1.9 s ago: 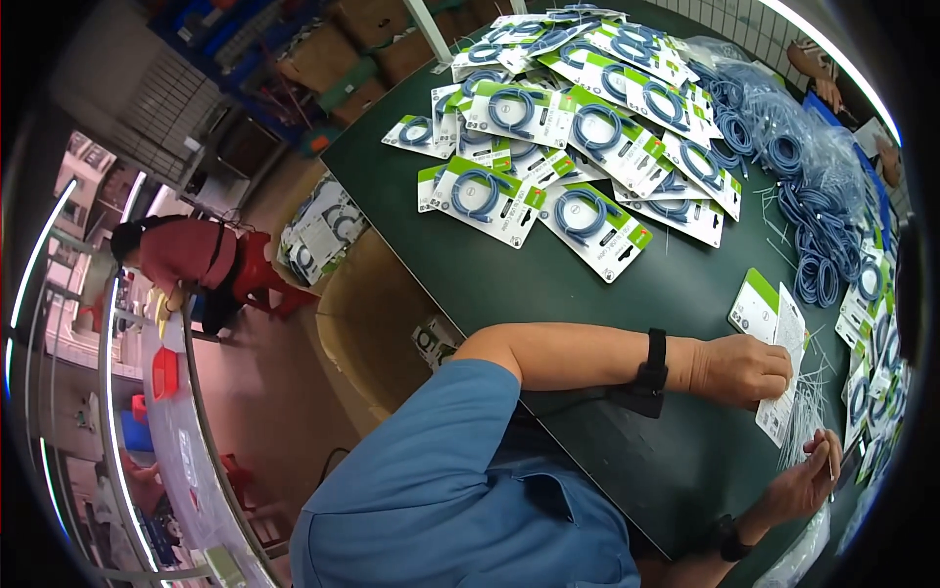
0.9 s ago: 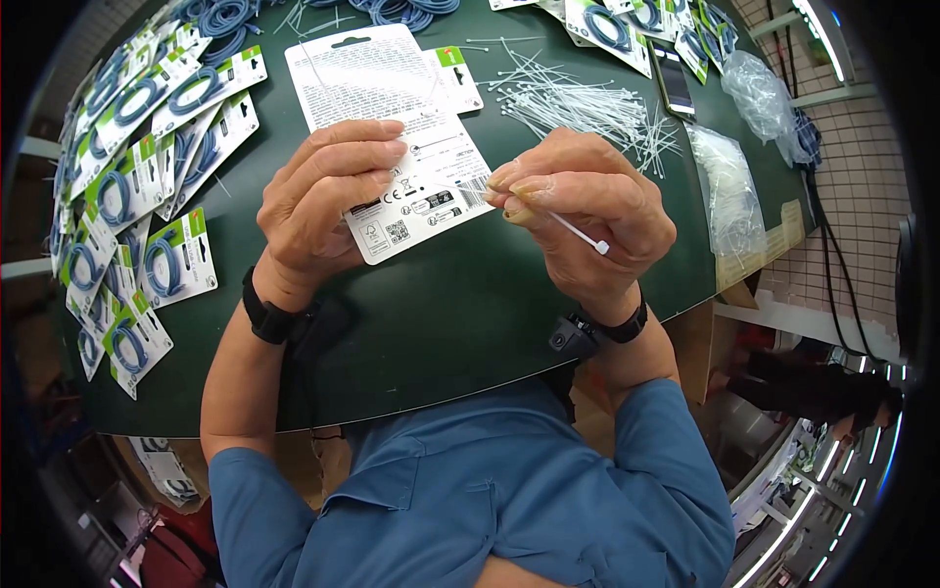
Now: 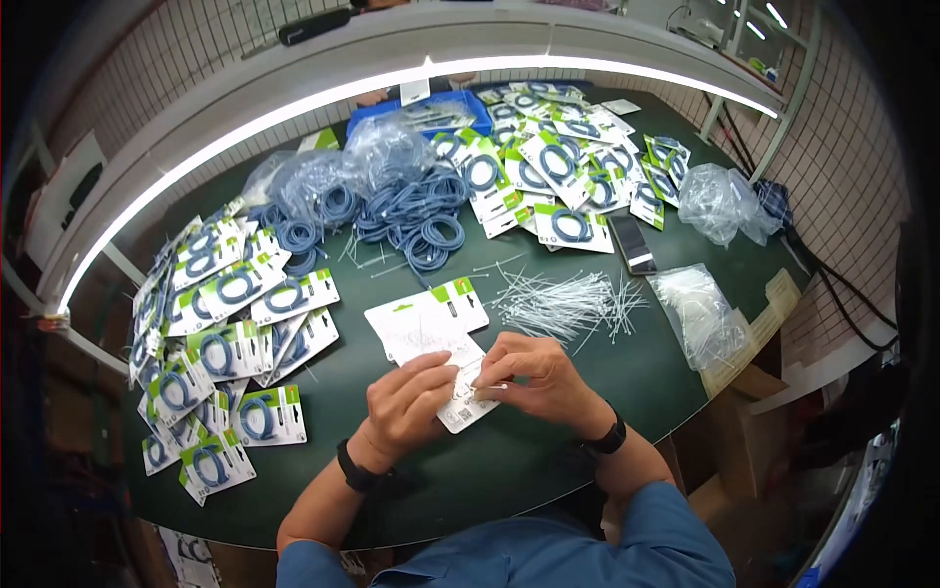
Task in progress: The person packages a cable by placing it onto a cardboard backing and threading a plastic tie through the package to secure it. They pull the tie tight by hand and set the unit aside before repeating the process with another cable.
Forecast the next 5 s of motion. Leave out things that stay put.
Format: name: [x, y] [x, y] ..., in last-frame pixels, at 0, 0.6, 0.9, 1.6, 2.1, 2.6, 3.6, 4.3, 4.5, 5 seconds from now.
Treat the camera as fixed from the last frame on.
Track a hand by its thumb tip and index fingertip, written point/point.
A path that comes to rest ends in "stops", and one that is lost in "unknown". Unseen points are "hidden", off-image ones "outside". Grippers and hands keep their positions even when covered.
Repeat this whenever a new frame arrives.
green and white backing card: [438, 367] [496, 402] [487, 371] [464, 367] [466, 368] [469, 375] [460, 354] [461, 358] stops
coiled blue cable: hidden hidden [485, 393] [464, 358] [466, 360] [473, 366] [467, 352] stops
white plastic zip tie: [492, 387] [514, 370] [502, 335] hidden hidden hidden [477, 387] [490, 390] [492, 389] [484, 379]
left hand: [457, 390]/[447, 390] [496, 400]/[495, 393] [476, 369]/[471, 362] [438, 321]/[442, 319] [442, 324]/[446, 325] [455, 340]/[457, 336] [446, 337]/[444, 314] unknown
right hand: [483, 388]/[479, 384] [507, 391]/[507, 386] [511, 341]/[507, 335] [480, 354]/[465, 346] [476, 351]/[463, 344] [478, 352]/[481, 350] [460, 378]/[473, 370] [459, 392]/[476, 382] [459, 391]/[476, 381] [466, 374]/[485, 369]

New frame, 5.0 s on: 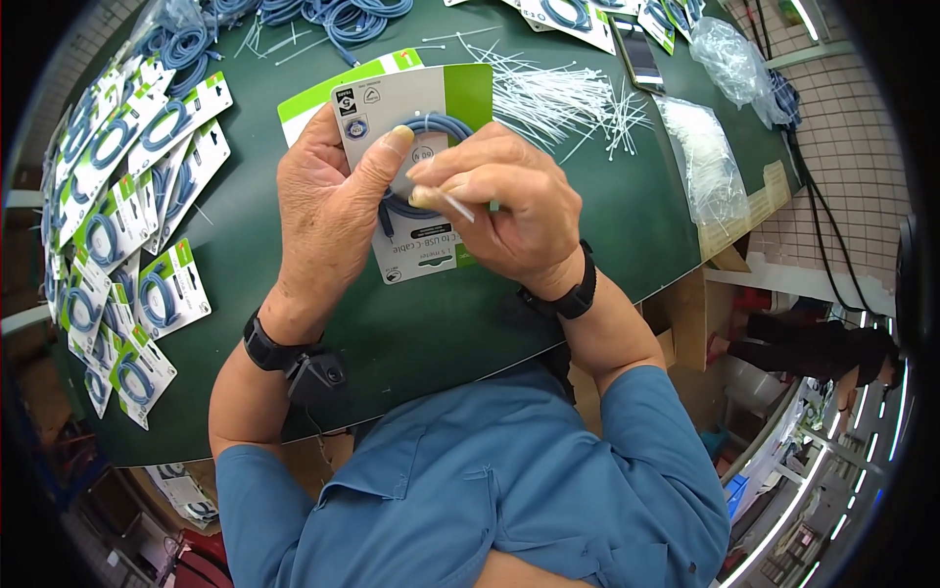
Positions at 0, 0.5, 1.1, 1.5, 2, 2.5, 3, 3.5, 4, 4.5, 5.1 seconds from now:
green and white backing card: [417, 172] [433, 184] stops
coiled blue cable: [425, 165] [439, 177] stops
white plastic zip tie: [449, 201] [452, 130] [442, 134] [443, 159] [443, 162] [453, 156] [448, 164] [447, 164] stops
left hand: [401, 135]/[399, 101] [423, 148]/[418, 108] [421, 146]/[415, 106] [420, 146]/[414, 106] [422, 147]/[417, 107] [427, 150]/[420, 109] [427, 148]/[420, 108] [429, 150]/[420, 115] stops
right hand: [418, 192]/[452, 184] [449, 117]/[463, 101] [447, 175]/[441, 174] [451, 165]/[451, 158] [447, 158]/[457, 152] [457, 145]/[472, 132] [450, 160]/[462, 149] [448, 161]/[459, 151] [451, 143]/[446, 136] [450, 154]/[440, 147] [458, 144]/[449, 137]

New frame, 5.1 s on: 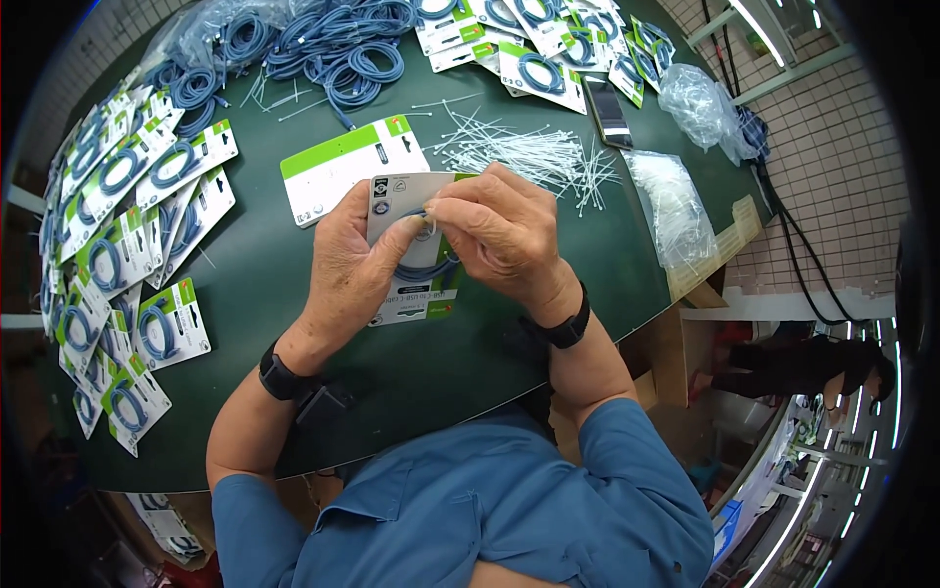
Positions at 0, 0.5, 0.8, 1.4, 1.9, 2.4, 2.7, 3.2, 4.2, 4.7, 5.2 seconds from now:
green and white backing card: [419, 245] [417, 248] [432, 255] [441, 268] [433, 268] [411, 264] [391, 234] [405, 228] [416, 211] [456, 193] [215, 182]
coiled blue cable: [421, 244] [421, 245] [439, 255] [445, 270] [437, 267] [416, 260] [397, 228] [403, 213] [414, 195] [459, 182] [203, 163]
white plastic zip tie: [427, 226] [419, 221] [428, 233] [444, 251] [441, 233] [422, 211] [411, 198] [391, 176] [410, 161] hidden hidden
left hand: [418, 221]/[412, 189] [411, 222]/[407, 183] [421, 233]/[414, 186] [432, 251]/[426, 209] [432, 246]/[426, 204] [410, 223]/[390, 195] [377, 187]/[363, 162] [380, 183]/[358, 144] [428, 247]/[436, 213] [441, 267]/[437, 246] [238, 252]/[249, 234]
right hand: [442, 212]/[435, 208] [483, 168]/[484, 147] [445, 199]/[434, 198] [452, 214]/[441, 213] [430, 190]/[444, 191] [485, 150]/[480, 154] [403, 219]/[398, 192] [418, 191]/[412, 184] [441, 178]/[436, 180] [488, 169]/[467, 153] [471, 157]/[441, 157]

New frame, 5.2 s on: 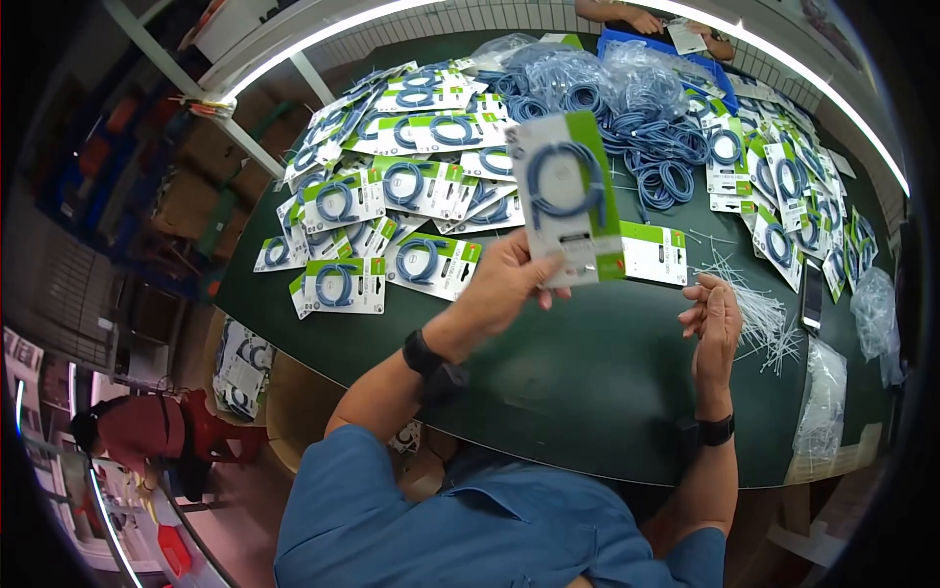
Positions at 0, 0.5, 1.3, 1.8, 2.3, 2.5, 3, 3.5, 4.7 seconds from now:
coiled blue cable: hidden hidden hidden [694, 145] [705, 247] [682, 274] [673, 276] [715, 264] [665, 287]
left hand: [557, 253]/[566, 248] [508, 189]/[507, 181] [658, 190]/[678, 182] [679, 138]/[677, 142] [669, 217]/[685, 233] [660, 247]/[683, 263] [656, 258]/[675, 267] [668, 263]/[675, 251] [648, 235]/[678, 244]
right hand: [721, 287]/[701, 277] [704, 292]/[685, 287] [675, 296]/[667, 296] [668, 295]/[663, 293] [708, 290]/[687, 280] [706, 294]/[684, 281] [702, 295]/[683, 289] [738, 285]/[719, 269] [709, 294]/[688, 265]

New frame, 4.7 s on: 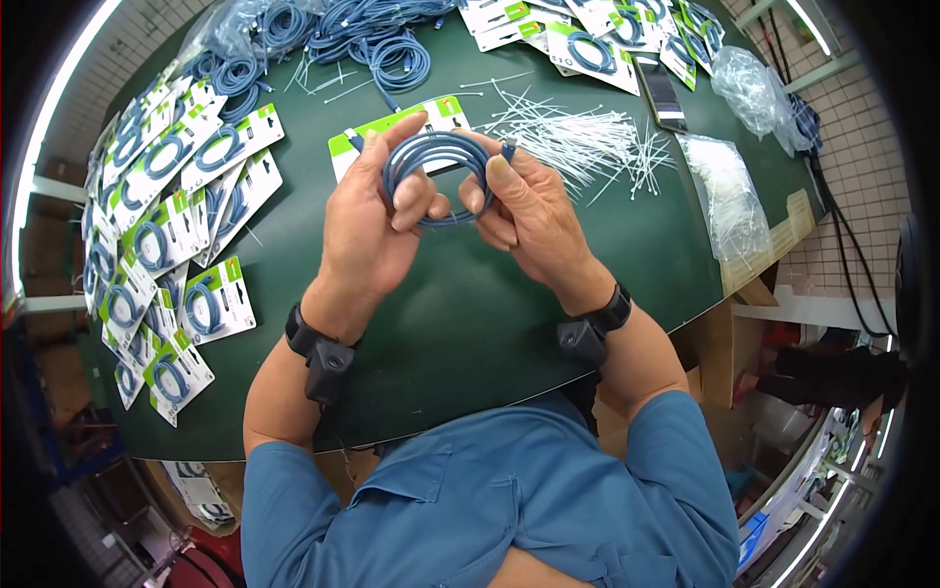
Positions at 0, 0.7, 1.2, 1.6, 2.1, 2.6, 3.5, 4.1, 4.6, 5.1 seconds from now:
coiled blue cable: [436, 178] [448, 193] [444, 216] [444, 227] [434, 214] [439, 215] [439, 215] [456, 168] [453, 182] [417, 184]
left hand: [375, 133]/[429, 116] [431, 150]/[446, 152] [453, 211]/[454, 175] [449, 225]/[448, 203] [430, 200]/[434, 186] [433, 200]/[441, 182] [433, 202]/[430, 164] [503, 228]/[485, 141] [480, 223]/[485, 202] [453, 235]/[461, 224]
right hand: [500, 155]/[459, 132] [485, 154]/[453, 147] [458, 195]/[460, 219] [449, 227]/[462, 237] [443, 211]/[451, 239] [448, 194]/[448, 225] [446, 191]/[455, 225] [488, 150]/[475, 187] [486, 163]/[460, 137] [476, 215]/[456, 170]

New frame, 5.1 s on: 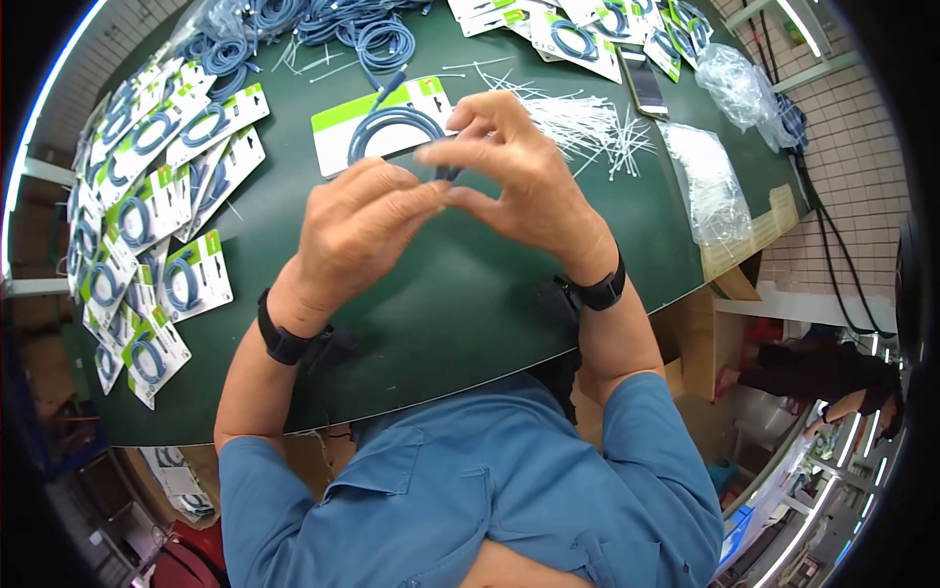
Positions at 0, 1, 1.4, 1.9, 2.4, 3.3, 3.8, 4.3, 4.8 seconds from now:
coiled blue cable: [397, 150] [402, 179] [459, 122] [489, 105] [498, 85] [416, 153] [400, 140] [409, 161] [392, 173]
green and white backing card: [382, 125] [382, 125] [382, 125] [422, 110] [382, 75] [371, 222] [386, 188] [411, 173] [389, 184]
left hand: [430, 200]/[437, 188] [404, 225]/[418, 216] [398, 144]/[389, 106] [421, 157]/[398, 94] [354, 105]/[361, 87] [413, 266]/[416, 244] [370, 211]/[383, 202] [409, 199]/[421, 184] [396, 182]/[405, 180]
right hand: [454, 183]/[434, 136] [434, 221]/[433, 210] [481, 165]/[477, 154] [497, 145]/[497, 134] [500, 133]/[508, 115] [421, 197]/[433, 181] [424, 201]/[428, 181] [432, 204]/[433, 187] [405, 223]/[407, 200]

